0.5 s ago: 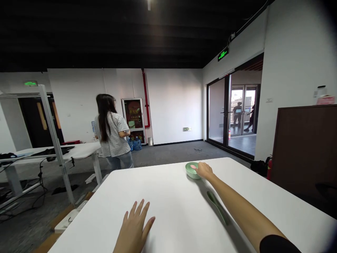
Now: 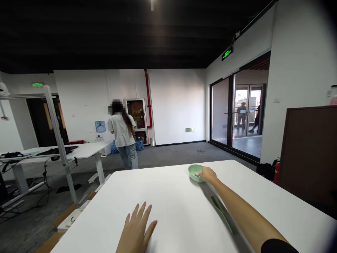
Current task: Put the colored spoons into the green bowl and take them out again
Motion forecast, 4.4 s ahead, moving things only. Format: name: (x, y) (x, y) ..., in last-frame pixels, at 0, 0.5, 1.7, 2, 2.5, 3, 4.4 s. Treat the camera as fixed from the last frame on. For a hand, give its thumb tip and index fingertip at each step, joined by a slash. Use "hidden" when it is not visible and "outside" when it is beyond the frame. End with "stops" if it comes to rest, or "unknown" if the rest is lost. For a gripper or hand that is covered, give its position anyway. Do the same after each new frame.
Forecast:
pink spoon: (199, 174) (200, 174) (202, 177) (202, 177) (202, 177) (201, 176) (211, 175)
left hand: (154, 221)/(151, 207) (155, 220)/(153, 205) (157, 213)/(155, 200) stops
right hand: (197, 173)/(203, 172) (200, 174)/(204, 172) (200, 196)/(201, 186) (200, 202)/(202, 192) (201, 203)/(202, 192) (201, 172)/(203, 172) (214, 178)/(218, 185)

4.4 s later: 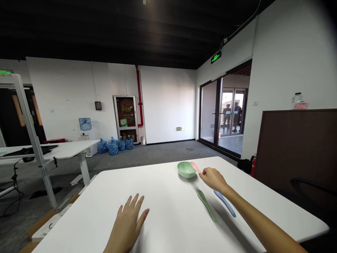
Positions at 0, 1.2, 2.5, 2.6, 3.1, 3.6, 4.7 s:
pink spoon: (198, 170) (213, 202) stops
green spoon: (206, 204) (206, 204) (204, 201) (203, 201) (187, 199) (183, 202) (185, 206)
right hand: (201, 173)/(204, 179) (216, 202)/(219, 213) (209, 206)/(205, 198) (210, 205)/(205, 200) (192, 201)/(192, 207) (186, 204)/(187, 208) (189, 185)/(191, 187)

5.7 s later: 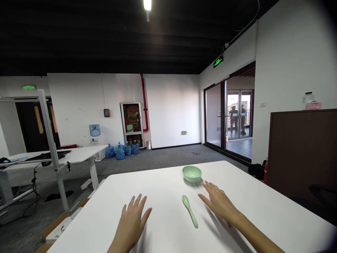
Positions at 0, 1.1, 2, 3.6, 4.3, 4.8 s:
pink spoon: (227, 221) (227, 221) (207, 186) (192, 175) (194, 177) (194, 177)
right hand: (200, 195)/(202, 185) (214, 195)/(220, 209) (214, 190)/(214, 196) (193, 172)/(196, 173) (200, 188)/(201, 179) (203, 200)/(204, 191)

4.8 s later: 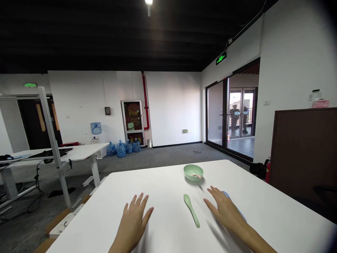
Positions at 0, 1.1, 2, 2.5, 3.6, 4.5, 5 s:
pink spoon: (197, 176) (195, 174) (202, 166) (223, 188) (225, 200) (236, 214) (236, 214)
blue spoon: (231, 200) (231, 200) (231, 200) (231, 200) (231, 200) (231, 198) (209, 201)
right hand: (206, 200)/(207, 190) (196, 171)/(198, 172) (203, 168)/(206, 173) (227, 192)/(229, 198) (232, 207)/(229, 209) (232, 199)/(234, 202) (213, 202)/(212, 204)

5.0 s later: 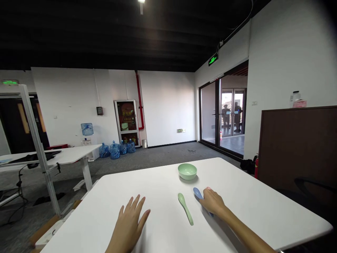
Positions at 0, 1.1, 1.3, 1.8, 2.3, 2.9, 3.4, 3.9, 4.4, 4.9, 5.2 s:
pink spoon: (225, 210) (225, 210) (225, 210) (225, 210) (225, 210) (225, 210) (225, 210) (225, 210) (218, 200) (215, 193) (197, 171)
right hand: (206, 200)/(205, 201) (203, 193)/(206, 198) (202, 183)/(205, 187) (198, 187)/(199, 176) (199, 190)/(200, 179) (200, 191)/(201, 180) (199, 191)/(201, 181) (200, 189)/(201, 179) (213, 190)/(220, 204) (217, 193)/(219, 199) (201, 173)/(202, 176)

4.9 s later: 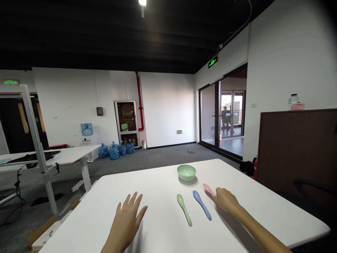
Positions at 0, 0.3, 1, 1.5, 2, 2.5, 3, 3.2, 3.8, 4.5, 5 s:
pink spoon: (213, 194) (196, 173) (187, 174) (186, 175) (188, 175) (191, 176) (191, 176) (191, 176) (191, 176) (188, 174) (188, 173)
right hand: (216, 194)/(218, 201) (200, 175)/(201, 177) (185, 173)/(190, 172) (184, 175)/(189, 172) unknown

